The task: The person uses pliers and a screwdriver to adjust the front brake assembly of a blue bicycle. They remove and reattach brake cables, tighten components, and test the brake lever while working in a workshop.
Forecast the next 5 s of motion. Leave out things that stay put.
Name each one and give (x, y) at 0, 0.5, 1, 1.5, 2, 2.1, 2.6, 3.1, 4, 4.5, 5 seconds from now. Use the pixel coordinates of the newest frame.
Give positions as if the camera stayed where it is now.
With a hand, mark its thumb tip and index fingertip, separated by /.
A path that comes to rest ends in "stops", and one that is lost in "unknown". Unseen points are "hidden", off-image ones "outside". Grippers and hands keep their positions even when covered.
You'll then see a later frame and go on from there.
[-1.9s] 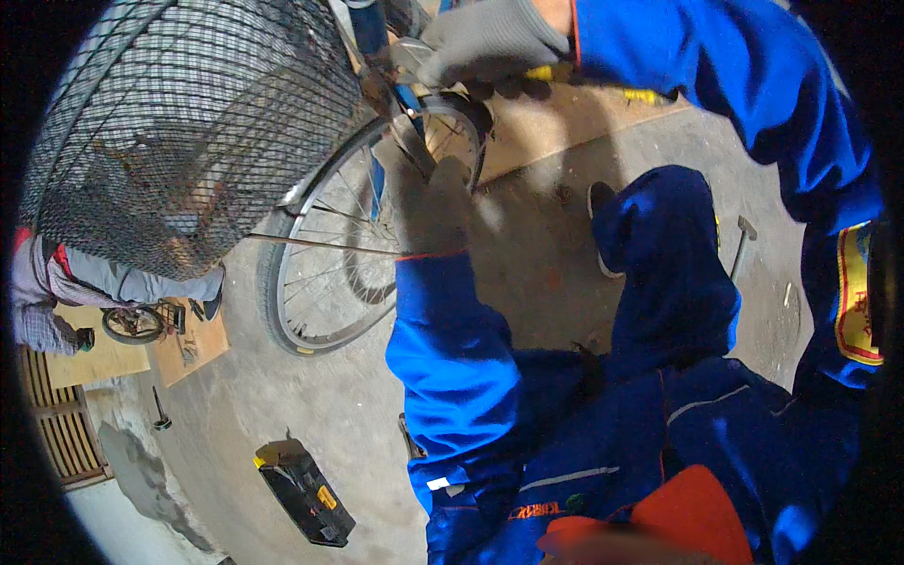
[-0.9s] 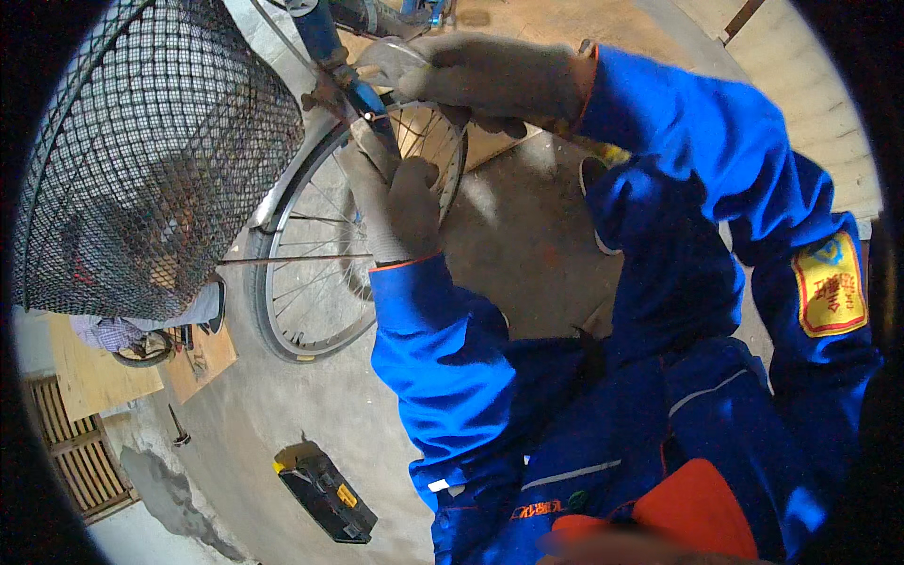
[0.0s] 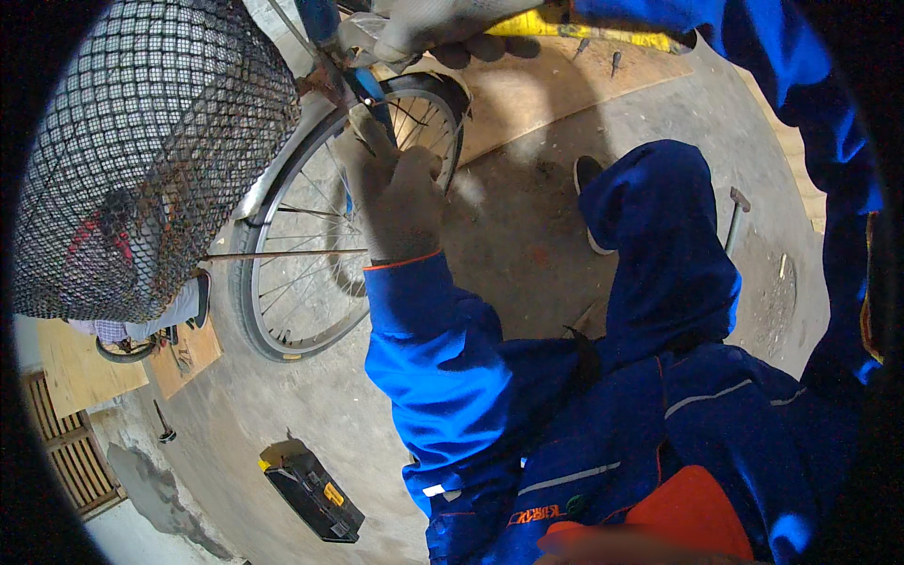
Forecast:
yellow-handled adjustable wrench: (530, 25) (381, 55) (514, 105) (561, 54) (392, 42) (383, 49) (426, 37) (569, 48) (439, 42) (559, 58) (395, 59)
left hand: (416, 151)/(386, 130) (416, 156)/(399, 132) (417, 163)/(403, 143) (419, 149)/(387, 130) (420, 152)/(391, 125) (415, 155)/(395, 123) (419, 166)/(400, 140) (420, 152)/(390, 126) (413, 160)/(399, 146) (423, 144)/(389, 119) (410, 163)/(387, 137)
right hand: (429, 49)/(410, 50) (398, 121)/(388, 99) (417, 84)/(422, 93) (404, 66)/(425, 77) (393, 94)/(406, 91) (385, 105)/(386, 85) (408, 89)/(417, 86) (390, 62)/(437, 71) (429, 89)/(423, 89) (400, 69)/(437, 84) (390, 112)/(380, 84)

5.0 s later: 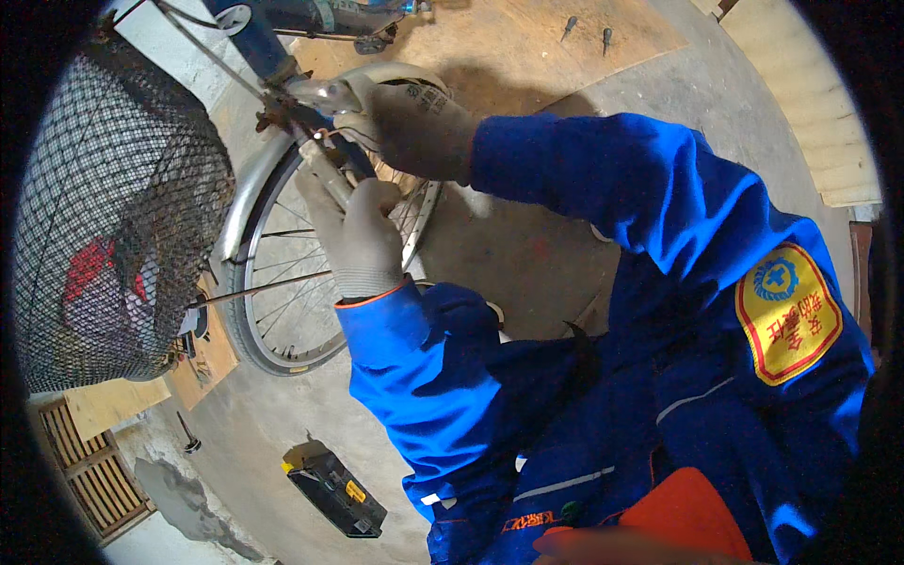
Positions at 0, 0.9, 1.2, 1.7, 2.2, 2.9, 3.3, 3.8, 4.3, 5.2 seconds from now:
yellow-handled adjustable wrench: (328, 96) (522, 218) (529, 222) stops
metal pliers: (325, 169) (309, 187) (327, 177) (327, 185) (322, 186) (324, 177) stops
blue bicycle with wire basket: (307, 113) (332, 93) (316, 91) (306, 93) (310, 89) (306, 79) stops
left hand: (378, 188)/(352, 162) (368, 193)/(303, 156) (377, 188)/(328, 149) (377, 203)/(330, 163) (377, 197)/(320, 166) (379, 183)/(320, 155) stops
right hand: (355, 133)/(341, 105) (522, 225)/(518, 212) (449, 111)/(451, 115) (283, 70)/(316, 103) (279, 92)/(296, 113) (274, 90)/(297, 115) (268, 88)/(291, 119) (268, 95)/(284, 119) (264, 85)/(279, 117) (264, 94)/(269, 123)

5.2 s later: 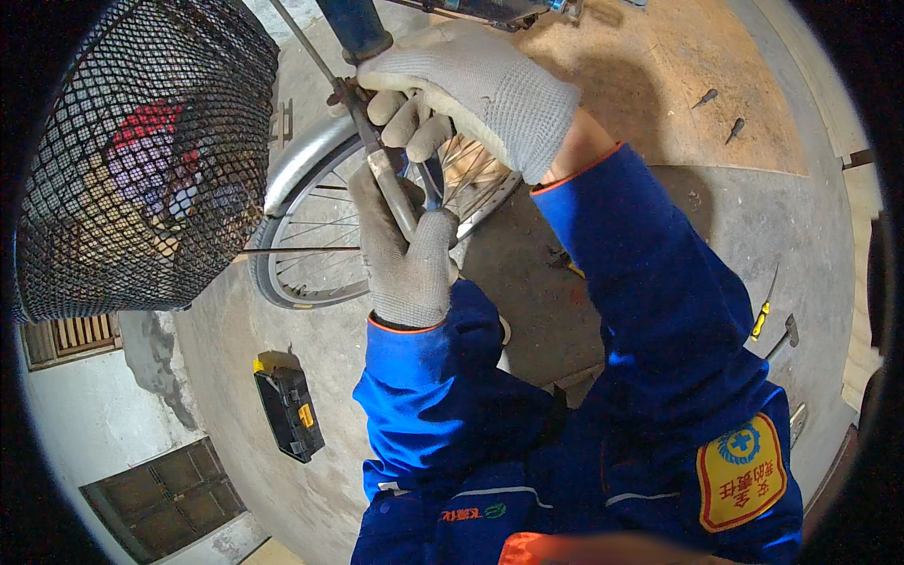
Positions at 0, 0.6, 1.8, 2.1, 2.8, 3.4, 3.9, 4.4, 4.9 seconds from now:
metal pliers: (388, 179) (386, 179) (382, 177) (386, 180) (426, 554) (523, 387) (529, 398) stops
left hand: (437, 215)/(392, 157) (433, 212)/(380, 148) (435, 218)/(398, 157) (429, 213)/(377, 158) (493, 317)/(458, 270) (540, 304)/(510, 284) (550, 315)/(533, 288) (562, 317)/(542, 288) (505, 295)/(491, 269)
right hand: (353, 75)/(354, 102) (365, 70)/(356, 88) (371, 56)/(371, 78) (387, 50)/(382, 78) (589, 79)/(555, 107) (601, 225)/(594, 240) (584, 224)/(576, 236) (612, 218)/(600, 224) (559, 266)/(562, 293)

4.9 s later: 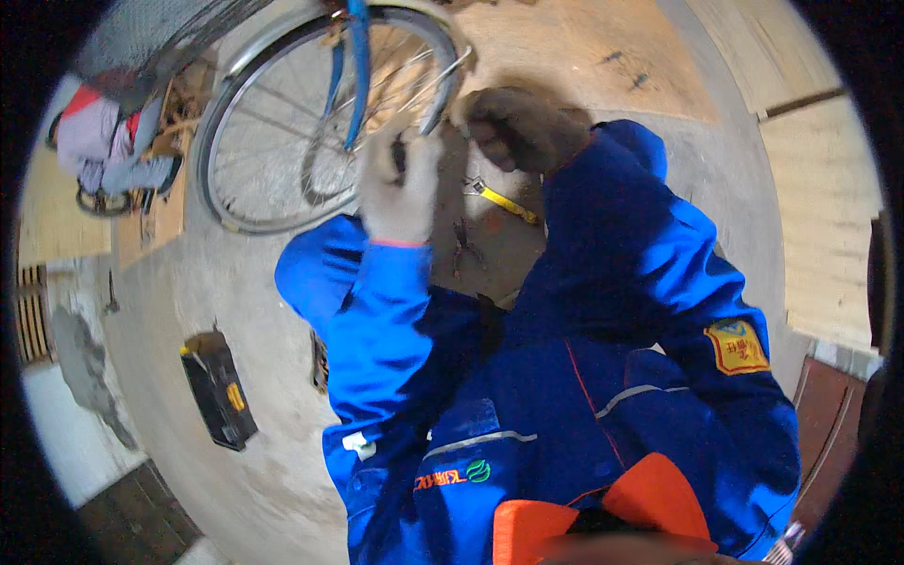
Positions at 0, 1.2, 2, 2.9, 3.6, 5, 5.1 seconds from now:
left hand: (426, 145)/(413, 128) (409, 159)/(404, 154) (400, 153)/(405, 149) (421, 170)/(420, 140) (427, 173)/(430, 144) (424, 175)/(421, 148) (425, 173)/(421, 147)
right hand: (471, 101)/(477, 125) (440, 131)/(437, 167) (424, 157)/(407, 137) (438, 154)/(421, 135) (449, 156)/(429, 143) (445, 148)/(435, 136) (445, 143)/(437, 129)

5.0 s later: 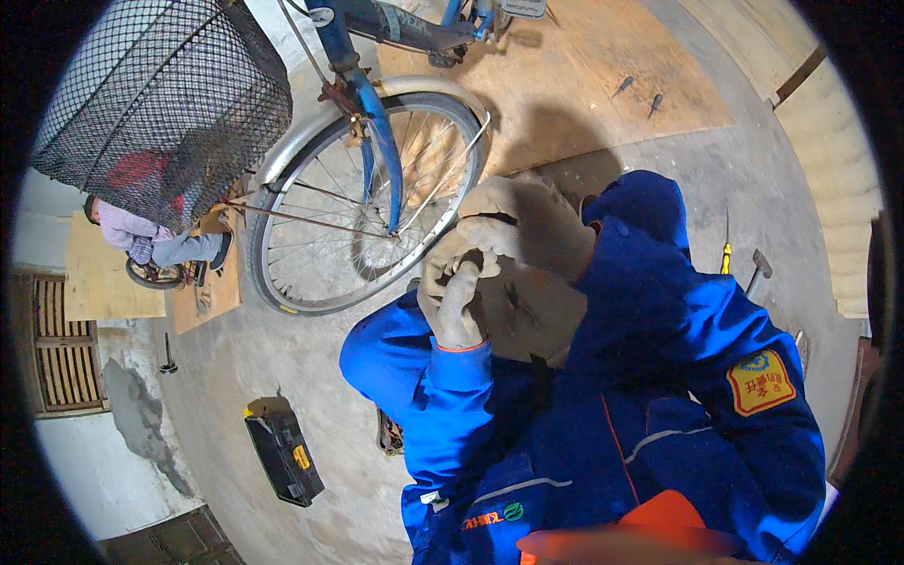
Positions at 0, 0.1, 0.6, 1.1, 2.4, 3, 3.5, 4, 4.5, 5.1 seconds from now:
blue bicycle with wire basket: (364, 96) (364, 96) (364, 96) (364, 96) (364, 96) (364, 96) (346, 107) (356, 96) (357, 89) (357, 86)
left hand: (462, 266)/(457, 238) (463, 264)/(457, 236) (469, 263)/(466, 236) (475, 264)/(470, 234) (477, 263)/(469, 236) (427, 235)/(416, 216) (318, 117)/(298, 111) (317, 99)/(317, 97) stops
right hand: (477, 239)/(467, 228) (476, 236)/(467, 222) (471, 227)/(464, 209) (474, 229)/(465, 218) (472, 230)/(462, 219) (470, 14)/(459, 15) (461, 49)/(447, 52) (448, 90)/(440, 89) (458, 96)/(451, 91) (446, 100)/(438, 99)

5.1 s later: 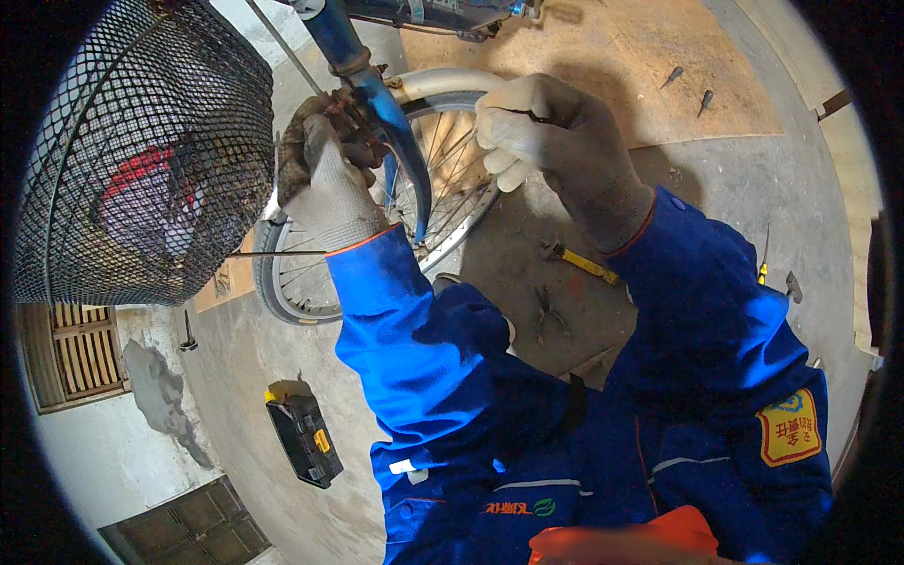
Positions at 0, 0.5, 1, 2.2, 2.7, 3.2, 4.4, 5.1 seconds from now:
left hand: (321, 116)/(321, 107) (320, 113)/(324, 102) (328, 110)/(333, 100) (319, 131)/(311, 119) (310, 139)/(332, 117) (309, 139)/(333, 115) (312, 140)/(335, 117) (310, 143)/(343, 109)
right hand: (494, 124)/(480, 117) (490, 126)/(476, 117) (484, 124)/(477, 122) (485, 121)/(478, 121) (477, 121)/(469, 123) stops

